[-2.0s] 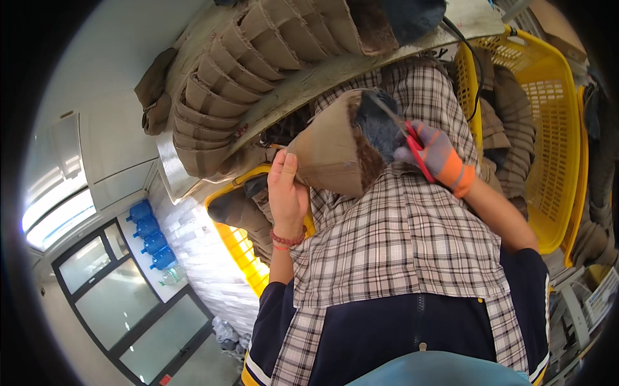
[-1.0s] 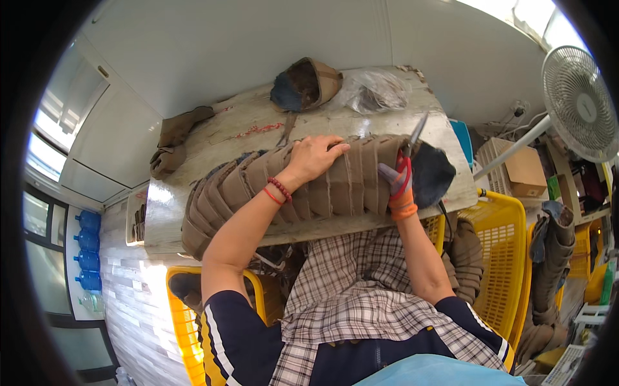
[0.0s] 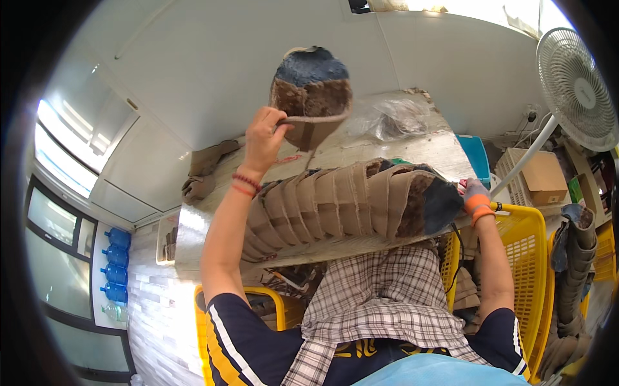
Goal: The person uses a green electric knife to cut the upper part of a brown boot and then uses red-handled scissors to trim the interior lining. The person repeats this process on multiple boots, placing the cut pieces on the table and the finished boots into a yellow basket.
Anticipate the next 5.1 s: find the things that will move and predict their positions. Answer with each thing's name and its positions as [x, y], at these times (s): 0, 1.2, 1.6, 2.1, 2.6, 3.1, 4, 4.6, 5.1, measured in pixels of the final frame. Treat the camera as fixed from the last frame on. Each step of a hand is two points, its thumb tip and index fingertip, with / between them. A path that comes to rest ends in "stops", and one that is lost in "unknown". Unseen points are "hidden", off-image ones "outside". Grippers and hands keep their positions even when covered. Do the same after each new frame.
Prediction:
brown fur-lined boot upper: [310, 98] [350, 297] [352, 305] [352, 301] [353, 304] [364, 300] [431, 177] hidden hidden
long stack of nested brown boot uppers: [324, 205] [324, 205] [324, 205] [324, 205] [324, 205] [324, 205] [322, 207] [310, 211] [304, 212]
left hand: [290, 127]/[285, 122] [314, 320]/[308, 314] [320, 325]/[321, 320] [321, 319]/[324, 308] [324, 319]/[328, 309] [318, 304]/[324, 272] [341, 174]/[336, 171] [214, 254]/[220, 249] [214, 251]/[223, 243]
right hand: [456, 191]/[468, 184] [343, 320]/[333, 299] [347, 323]/[342, 299] [342, 320]/[346, 305] [352, 314]/[347, 309] [331, 310]/[341, 295] [412, 188]/[404, 182] [424, 168]/[417, 162] [419, 173]/[415, 166]

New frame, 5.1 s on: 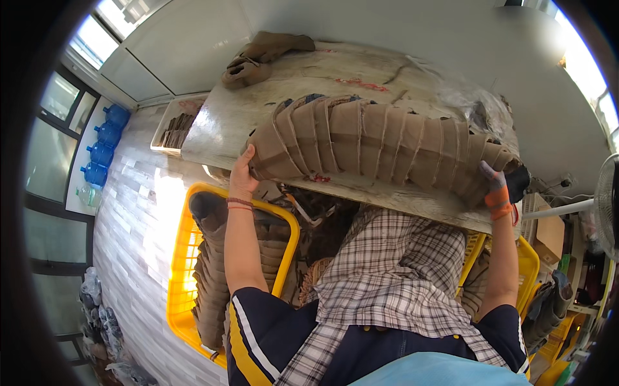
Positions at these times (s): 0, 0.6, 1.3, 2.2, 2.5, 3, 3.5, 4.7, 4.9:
long stack of nested brown boot uppers: [382, 142] [369, 161] [290, 213] [207, 263] [211, 258] [353, 277] stops
small bundle of brown boot uppers: hidden hidden hidden hidden hidden hidden [428, 318] [455, 324] [477, 315]
left hand: [251, 144]/[262, 139] [265, 152]/[279, 147] [209, 236]/[216, 213] [209, 339]/[204, 344] [204, 340]/[209, 353] [344, 179]/[343, 159] [435, 256]/[445, 257] [438, 262]/[450, 261] [441, 274]/[454, 270]
right hand: [483, 164]/[480, 156] [490, 163]/[480, 157] [455, 122]/[440, 123] [251, 222]/[252, 206] [332, 205]/[329, 190] [461, 276]/[470, 272] [422, 325]/[419, 334] [453, 348]/[460, 341] [474, 332]/[481, 324]

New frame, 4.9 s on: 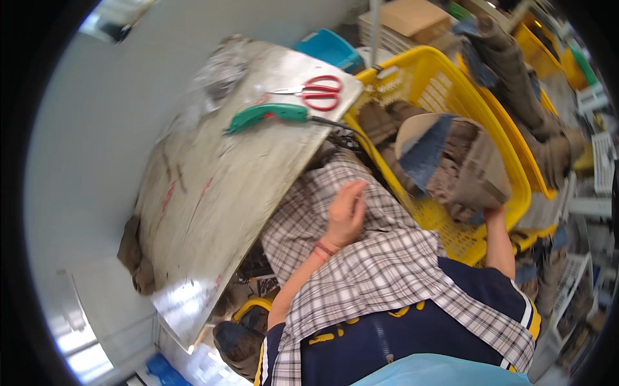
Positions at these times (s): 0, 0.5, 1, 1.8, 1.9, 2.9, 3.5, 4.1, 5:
green electric cutter: [267, 115] [267, 115] [267, 115] [267, 115] [267, 115] [267, 115] [267, 115] [267, 115] [276, 78]
small bundle of brown boot uppers: [453, 162] [223, 154] [142, 172] stops
short stack of nested brown boot uppers: [418, 158] [418, 158] [407, 171] [414, 185] [419, 183] [221, 140] [203, 135] [183, 145] [183, 145]
brown boot upper with strap: [371, 116] [371, 116] [371, 116] [371, 116] [371, 116] [371, 116] [389, 144] [261, 189] [199, 219]
brown boot upper with strap: hidden hidden hidden hidden hidden hidden hidden [283, 157] [217, 198]
brown boot upper with strap: hidden hidden hidden hidden hidden hidden hidden [313, 115] [247, 164]
left hand: [362, 201]/[364, 185] [213, 200]/[191, 197] [175, 215]/[161, 220] [293, 158]/[298, 143] [304, 158]/[310, 144] [240, 196]/[213, 176] [218, 192]/[193, 166] [233, 228]/[238, 217] [192, 255]/[183, 249]
right hand: [473, 172]/[471, 156] [280, 189]/[267, 167] [423, 182]/[425, 188] [434, 197]/[427, 196] [436, 198]/[429, 196] [415, 116]/[409, 116] [410, 146]/[404, 144] [300, 212]/[292, 173] [295, 93]/[298, 71]

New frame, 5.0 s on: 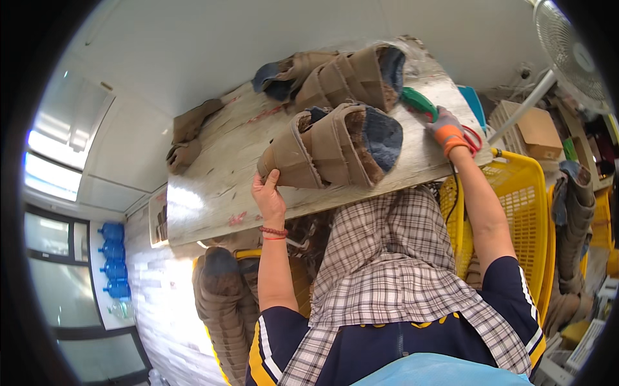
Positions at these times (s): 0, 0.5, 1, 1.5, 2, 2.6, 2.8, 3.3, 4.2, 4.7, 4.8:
green electric cutter: [421, 103] [453, 130] [463, 199] [448, 203] [443, 201] [431, 190] [427, 186] [421, 174] [458, 155] [446, 180] [441, 181]
brown boot upper with strap: [290, 154] [224, 180] [327, 156] [340, 157] [351, 159] [352, 139] [356, 138] [344, 136] [300, 133] [236, 158] [236, 158]
left hand: [272, 171]/[265, 162] [189, 213]/[195, 196] [260, 166]/[279, 155] [279, 165]/[300, 155] [298, 161]/[317, 146] [297, 164]/[313, 142] [332, 178]/[328, 151] [364, 182]/[355, 160] [324, 177]/[315, 160] [307, 155]/[305, 152] [311, 149]/[306, 142]
right hand: [428, 124]/[439, 111] [457, 139]/[452, 137] [458, 226]/[478, 199] [446, 227]/[467, 204] [440, 226]/[462, 196] [427, 218]/[442, 192] [422, 214]/[436, 188] [413, 202]/[430, 177] [458, 166]/[455, 165] [448, 189]/[447, 193] [444, 192]/[444, 194]

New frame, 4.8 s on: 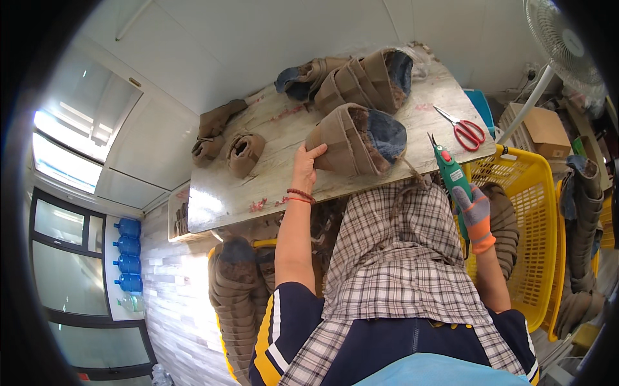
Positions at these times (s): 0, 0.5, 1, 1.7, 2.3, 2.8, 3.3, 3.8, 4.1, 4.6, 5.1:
green electric cutter: [453, 177] [439, 172] [433, 157] [432, 163] [422, 153] [423, 143] [439, 129] [466, 152] [463, 161] [459, 170] [462, 180]
brown boot upper with strap: [337, 141] [251, 131] [298, 124] [349, 131] [348, 108] [351, 103] [366, 116] [265, 110] [266, 105] stops
brown boot upper with strap: [374, 139] [310, 132] [347, 142] [347, 142] [347, 142] [347, 142] [347, 142] [347, 142] [314, 149] [309, 145] [351, 151]
left hand: [323, 145]/[319, 138] [240, 155]/[231, 155] [246, 135]/[256, 124] [306, 125]/[318, 118] [329, 137]/[328, 115] [363, 151]/[361, 135] [365, 175]/[379, 160] [368, 160]/[368, 148] [363, 166]/[359, 149] [285, 155]/[282, 149] [321, 171]/[330, 170]
right hand: [455, 189]/[456, 191] [441, 189]/[446, 187] [435, 182]/[452, 158] [435, 187]/[453, 163] [423, 181]/[435, 159] [423, 166]/[433, 152] [438, 146]/[442, 148] [467, 164]/[464, 167] [465, 175]/[464, 178] [462, 183]/[461, 186] [464, 191]/[463, 195]

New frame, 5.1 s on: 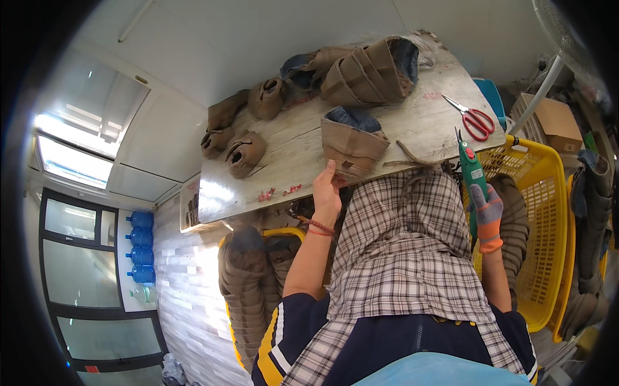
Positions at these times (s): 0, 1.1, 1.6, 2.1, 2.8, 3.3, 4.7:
green electric cutter: [472, 174] [463, 176] [447, 171] [433, 185] [427, 173] [427, 163] [464, 141]
brown boot upper with strap: [352, 145] [319, 140] [345, 153] [351, 154] [369, 133] [359, 129] [320, 130]
left hand: [326, 163]/[336, 160] [331, 169]/[322, 157] [291, 146]/[301, 138] [306, 145]/[322, 139] [337, 163]/[333, 135] [359, 180]/[360, 167] [329, 185]/[330, 168]
right hand: [473, 186]/[473, 189] [464, 189]/[466, 191] [446, 195]/[462, 174] [435, 211]/[449, 187] [426, 201]/[441, 176] [428, 187]/[438, 170] [466, 159]/[466, 158]

